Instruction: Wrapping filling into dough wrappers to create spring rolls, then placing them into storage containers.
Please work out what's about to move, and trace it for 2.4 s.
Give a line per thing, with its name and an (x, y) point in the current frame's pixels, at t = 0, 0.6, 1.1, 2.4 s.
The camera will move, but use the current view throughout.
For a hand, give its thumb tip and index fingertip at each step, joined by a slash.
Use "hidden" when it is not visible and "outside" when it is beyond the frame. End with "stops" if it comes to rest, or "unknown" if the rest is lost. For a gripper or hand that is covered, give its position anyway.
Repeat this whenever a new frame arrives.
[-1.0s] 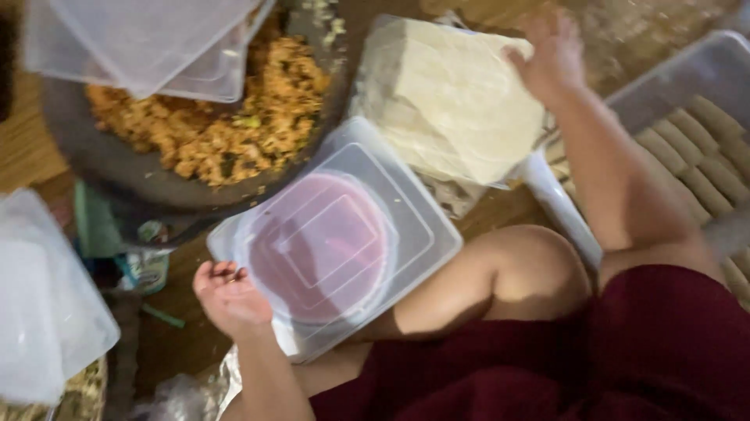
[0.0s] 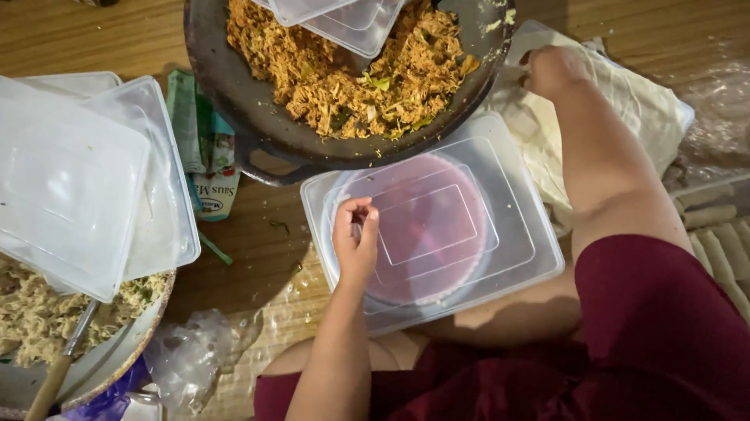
pale round spring roll wrapper: (592, 123) (559, 150) (584, 265) (413, 210)
left hand: (374, 217)/(371, 203) (386, 234)/(387, 223) (431, 272)/(423, 246) (389, 266)/(387, 263)
right hand: (526, 84)/(531, 65) (571, 170)/(562, 160) (564, 239)/(570, 224) (448, 265)/(445, 256)

